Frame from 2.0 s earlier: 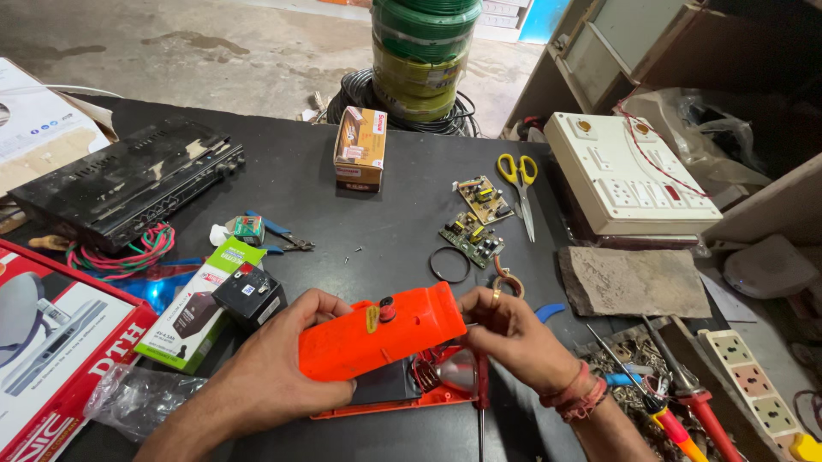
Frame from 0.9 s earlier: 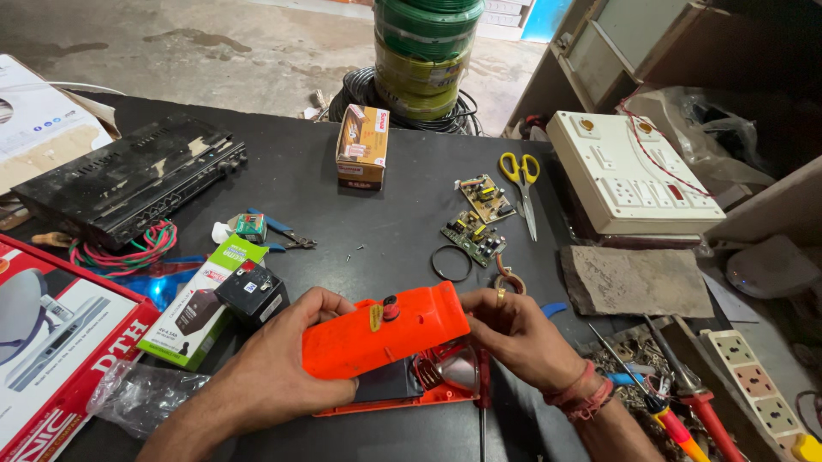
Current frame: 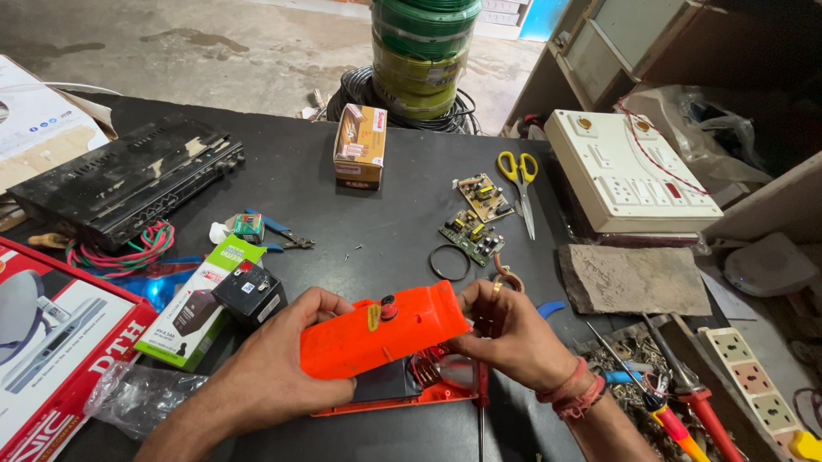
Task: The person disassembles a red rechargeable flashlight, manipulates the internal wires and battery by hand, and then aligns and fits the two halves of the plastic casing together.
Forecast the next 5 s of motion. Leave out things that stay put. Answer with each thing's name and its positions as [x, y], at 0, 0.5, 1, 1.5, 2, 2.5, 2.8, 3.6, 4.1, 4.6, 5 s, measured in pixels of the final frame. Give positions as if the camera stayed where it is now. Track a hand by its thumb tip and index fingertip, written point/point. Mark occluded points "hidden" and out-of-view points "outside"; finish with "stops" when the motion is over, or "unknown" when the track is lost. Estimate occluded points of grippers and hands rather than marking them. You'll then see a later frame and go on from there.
red flashlight casing half with button: [384, 332] [383, 334] [384, 333] [384, 333] [386, 332] [398, 340] [403, 337] stops
left hand: [351, 384]/[347, 316] [351, 384]/[348, 315] [350, 383]/[346, 315] [348, 385]/[343, 317] [348, 386]/[341, 316] [367, 387]/[352, 317] stops
right hand: [453, 343]/[453, 316] [453, 336]/[444, 306] [442, 353]/[434, 324] [434, 347]/[424, 321] [439, 351]/[430, 345] [449, 359]/[432, 350] [450, 354]/[433, 344] [445, 356]/[437, 343] [439, 354]/[429, 340] [446, 353]/[437, 331] [442, 351]/[434, 334]

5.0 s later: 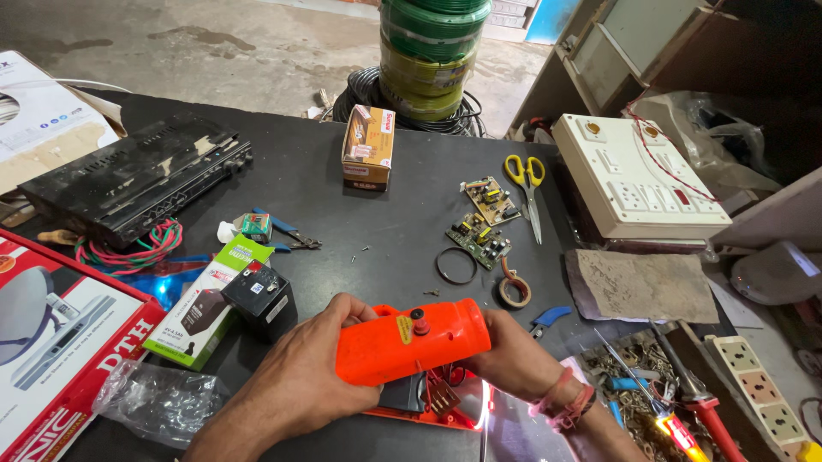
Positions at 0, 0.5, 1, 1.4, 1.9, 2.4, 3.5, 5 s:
red flashlight casing half with button: [411, 341] [410, 343] [410, 345] [411, 342] [410, 341] [410, 342] [408, 352] [405, 382]
red flashlight casing half with battery and reflector: [410, 397] [410, 398] [409, 400] [410, 397] [411, 396] [409, 398] [409, 404] [399, 427]
left hand: [377, 387]/[366, 319] [378, 390]/[365, 316] [379, 391]/[367, 317] [381, 386]/[367, 317] [381, 387]/[367, 317] [380, 386]/[369, 319] [384, 402]/[374, 321] [369, 438]/[398, 334]
right hand: [448, 355]/[440, 338] [455, 358]/[451, 340] [456, 364]/[447, 337] [463, 373]/[448, 345] [450, 368]/[442, 349] [443, 367]/[434, 354] [471, 399]/[457, 375] [446, 436]/[457, 349]

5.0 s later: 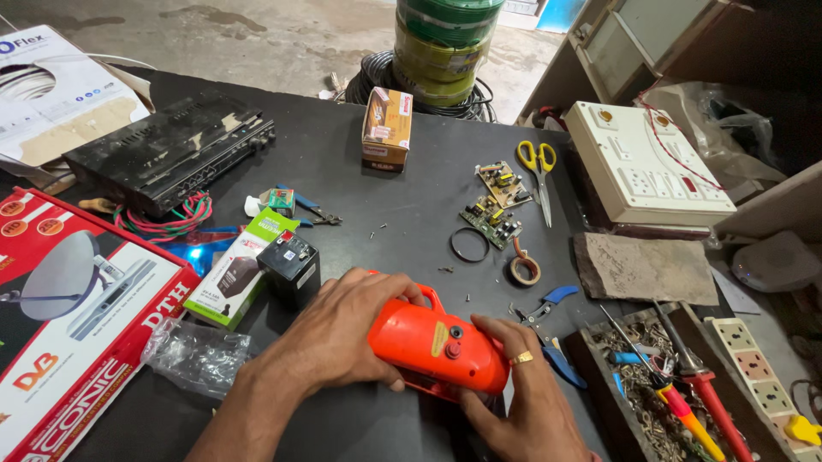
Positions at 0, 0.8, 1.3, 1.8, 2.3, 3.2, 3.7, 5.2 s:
red flashlight casing half with battery and reflector: [423, 381] [425, 376] [424, 374] [424, 372] [425, 371] [430, 372] stops
left hand: [395, 391]/[420, 300] [402, 387]/[412, 291] [402, 385]/[409, 291] [402, 384]/[408, 292] [406, 383]/[408, 293] [405, 388]/[414, 294] [418, 388]/[410, 295] [420, 375]/[407, 300]
right hand: [463, 394]/[475, 315] [458, 391]/[522, 298] [447, 395]/[515, 309] [454, 385]/[512, 306] [456, 390]/[519, 306] [496, 390]/[532, 297] [506, 387]/[507, 334] [487, 385]/[523, 326]

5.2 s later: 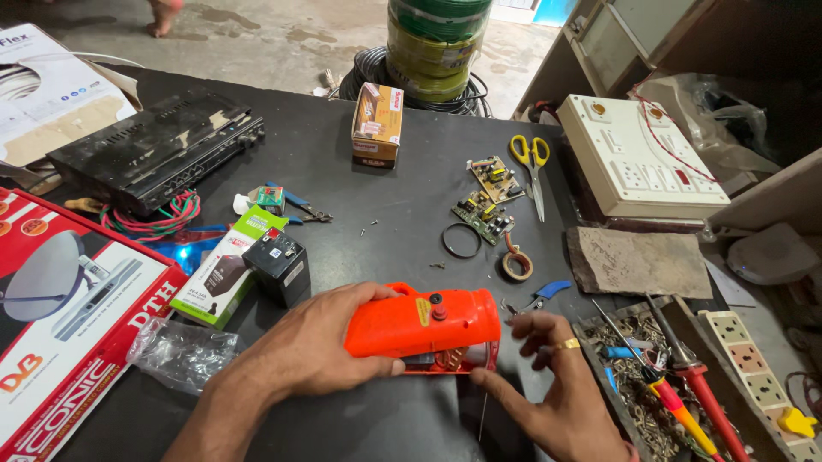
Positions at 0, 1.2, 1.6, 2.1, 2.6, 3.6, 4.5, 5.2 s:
left hand: [402, 370]/[391, 294] [402, 365]/[392, 293] [404, 369]/[394, 295] [394, 372]/[392, 294] [394, 377]/[392, 292] [390, 380]/[391, 288] [378, 388]/[391, 294] [388, 370]/[382, 294]
right hand: [473, 378]/[509, 319] [439, 375]/[452, 331] [438, 366]/[447, 337] [453, 372]/[458, 339] [453, 369]/[451, 340] [449, 358]/[456, 329] [450, 365]/[458, 346] [510, 339]/[504, 329]

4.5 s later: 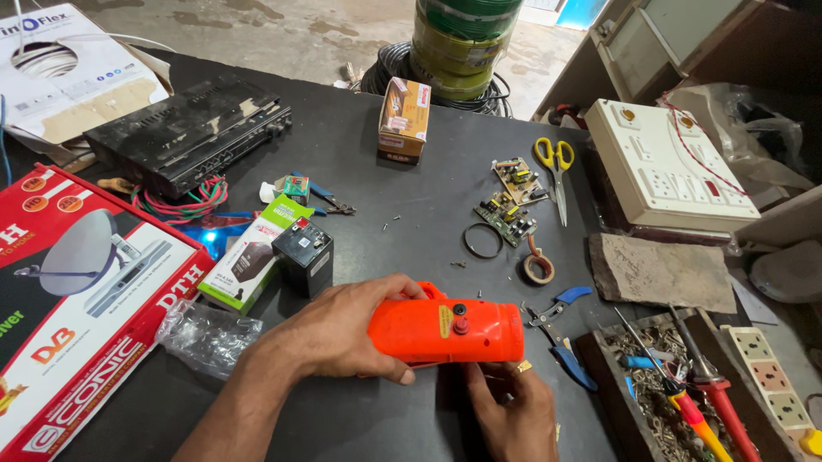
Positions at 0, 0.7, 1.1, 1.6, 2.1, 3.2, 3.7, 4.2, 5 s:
red flashlight casing half with battery and reflector: [434, 364] [440, 357] [442, 356] [443, 355] [444, 355] [430, 300] [430, 300] [431, 300] [439, 301]
left hand: [403, 384]/[417, 291] [413, 367]/[409, 291] [414, 371]/[418, 298] [413, 364]/[412, 295] [416, 365]/[413, 296] [405, 372]/[423, 298] [404, 378]/[415, 305] [402, 375]/[408, 313] [407, 379]/[413, 300]
right hand: [470, 366]/[478, 348] [532, 344]/[526, 333] [525, 312]/[504, 302] [505, 321]/[496, 307] [479, 352]/[496, 314] [473, 372]/[499, 305] [471, 375]/[488, 302] [478, 375]/[484, 306] [494, 390]/[493, 317]

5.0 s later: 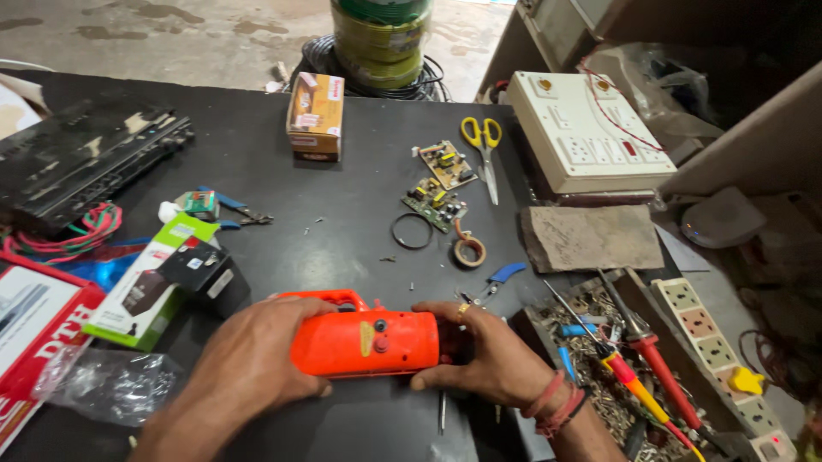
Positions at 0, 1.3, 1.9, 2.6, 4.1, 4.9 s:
red flashlight casing half with battery and reflector: [353, 303] [369, 370] [359, 372] [361, 374] [369, 321] [379, 314]
left hand: [328, 391]/[329, 305] [268, 359]/[280, 332] [286, 394]/[290, 333] [340, 362]/[295, 311] [345, 379]/[345, 309] [343, 373]/[352, 306]
right hand: [415, 387]/[413, 310] [428, 365]/[423, 300] [416, 377]/[418, 305] [417, 384]/[411, 305] [408, 357]/[407, 308] [413, 326]/[411, 315]

